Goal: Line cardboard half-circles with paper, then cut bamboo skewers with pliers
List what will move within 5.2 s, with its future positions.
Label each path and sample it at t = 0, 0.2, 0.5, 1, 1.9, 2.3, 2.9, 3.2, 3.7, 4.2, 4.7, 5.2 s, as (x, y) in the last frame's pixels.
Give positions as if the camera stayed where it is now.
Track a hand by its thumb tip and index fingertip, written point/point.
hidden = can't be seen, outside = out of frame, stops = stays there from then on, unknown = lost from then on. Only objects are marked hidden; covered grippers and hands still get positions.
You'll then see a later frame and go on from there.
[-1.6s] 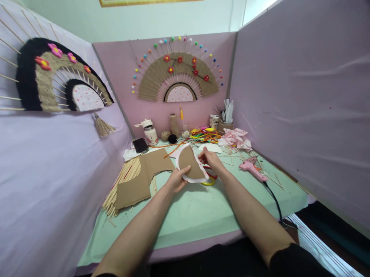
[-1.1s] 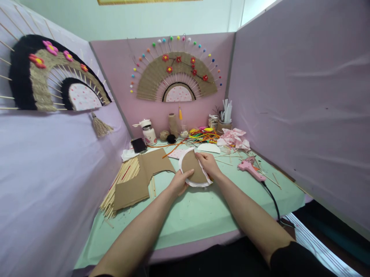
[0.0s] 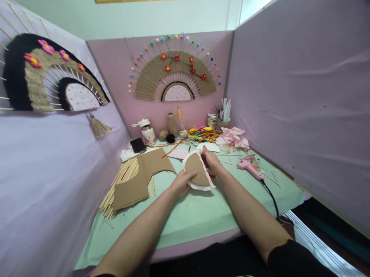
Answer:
paper-lined cardboard half-circle: (197, 171) (196, 170) (196, 169) (195, 169) (188, 164) (185, 162) (182, 160) (180, 159) (177, 157) (182, 159) (186, 160) (187, 161)
left hand: (198, 172)/(198, 167) (197, 171)/(197, 167) (197, 170)/(197, 166) (195, 170)/(195, 165) (190, 166)/(190, 161) (188, 164)/(185, 158) (183, 161)/(180, 156) (182, 161)/(179, 155) (178, 158)/(176, 153) (184, 162)/(182, 156) (189, 166)/(188, 161) (188, 168)/(188, 162)
right hand: (201, 147)/(199, 158) (196, 151)/(197, 159) (198, 149)/(197, 159) (194, 152)/(198, 161) (192, 154)/(194, 163) (194, 152)/(193, 163) (192, 155)/(192, 165) (190, 158)/(193, 166) (189, 157)/(192, 166) (189, 158)/(191, 161) (194, 153)/(192, 152) (194, 153)/(193, 154)

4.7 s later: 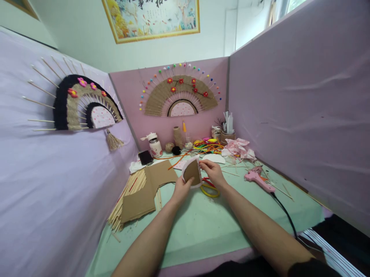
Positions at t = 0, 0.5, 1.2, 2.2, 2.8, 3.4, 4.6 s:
paper-lined cardboard half-circle: (192, 172) (193, 173) (195, 173) (191, 173) (186, 170) (180, 167) (192, 175)
left hand: (195, 177)/(194, 172) (194, 179)/(194, 173) (196, 179)/(197, 175) (194, 176)/(193, 172) (188, 171)/(186, 167) (180, 168)/(179, 165) (191, 172)/(191, 170)
right hand: (200, 164)/(197, 163) (200, 164)/(199, 166) (201, 163)/(200, 166) (197, 167)/(198, 172) (194, 170)/(198, 176) (197, 165)/(196, 174) (198, 166)/(203, 174)

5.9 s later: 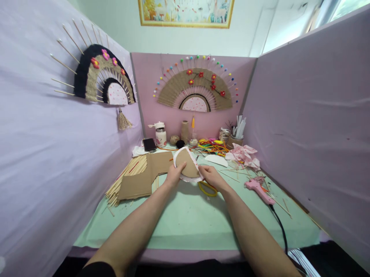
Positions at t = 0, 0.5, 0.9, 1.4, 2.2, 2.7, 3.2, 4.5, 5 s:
paper-lined cardboard half-circle: (187, 164) (171, 153) (169, 158) (170, 163) (168, 165) stops
scissors with red and yellow handles: (206, 187) (202, 180) (202, 166) (201, 164) (200, 166) stops
left hand: (186, 161)/(184, 160) (170, 152)/(170, 151) (169, 155)/(168, 152) (169, 158)/(170, 154) stops
right hand: (198, 165)/(200, 175) (203, 184)/(208, 182) (201, 170)/(207, 170) (198, 168)/(203, 161) (196, 171)/(201, 164) (196, 172)/(201, 166) (195, 173)/(201, 169) stops

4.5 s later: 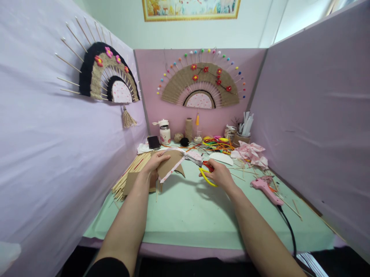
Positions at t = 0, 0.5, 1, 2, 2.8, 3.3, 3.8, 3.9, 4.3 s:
right hand: (199, 171)/(209, 170) (200, 172)/(207, 169) (199, 173)/(206, 169) (201, 168)/(211, 169) (199, 169)/(206, 162) (196, 174)/(200, 164) stops

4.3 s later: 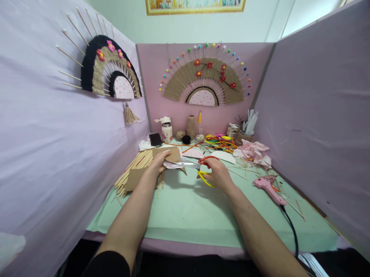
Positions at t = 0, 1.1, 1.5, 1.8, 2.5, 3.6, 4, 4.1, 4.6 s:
paper-lined cardboard half-circle: (173, 156) (174, 157) (175, 152) (178, 151) (185, 155) (201, 164) (204, 171) (203, 172) (201, 171)
scissors with red and yellow handles: (198, 166) (204, 164) (211, 165) (212, 168) (215, 166) (218, 177) stops
left hand: (173, 151)/(173, 151) (172, 152)/(172, 150) (173, 148)/(172, 145) (176, 149)/(176, 145) (182, 155)/(182, 153) (198, 166)/(199, 166) (200, 169)/(201, 168) (200, 168)/(201, 167) (198, 166)/(200, 166)
right hand: (198, 173)/(200, 163) (200, 168)/(207, 167) (213, 170)/(218, 167) (216, 174)/(217, 170) (215, 170)/(217, 169) (208, 159)/(205, 156) (210, 159)/(206, 155) stops

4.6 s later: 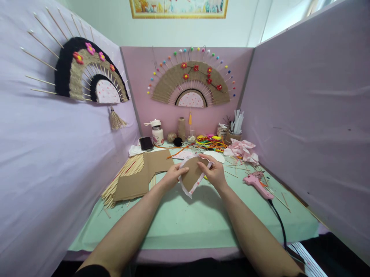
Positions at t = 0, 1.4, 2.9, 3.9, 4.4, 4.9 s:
paper-lined cardboard half-circle: (193, 174) (180, 166) (181, 159) stops
pink hot glue gun: (257, 185) (257, 185) (257, 185) (263, 170) (220, 171) (214, 176)
left hand: (189, 168)/(191, 168) (177, 159)/(179, 159) (183, 161)/(185, 159) (184, 162)/(183, 159) (183, 160)/(180, 154) (184, 160)/(181, 154)
right hand: (199, 162)/(199, 155) (194, 166)/(197, 150) (225, 163)/(224, 163) (260, 172)/(263, 175) (221, 178)/(221, 192) unknown

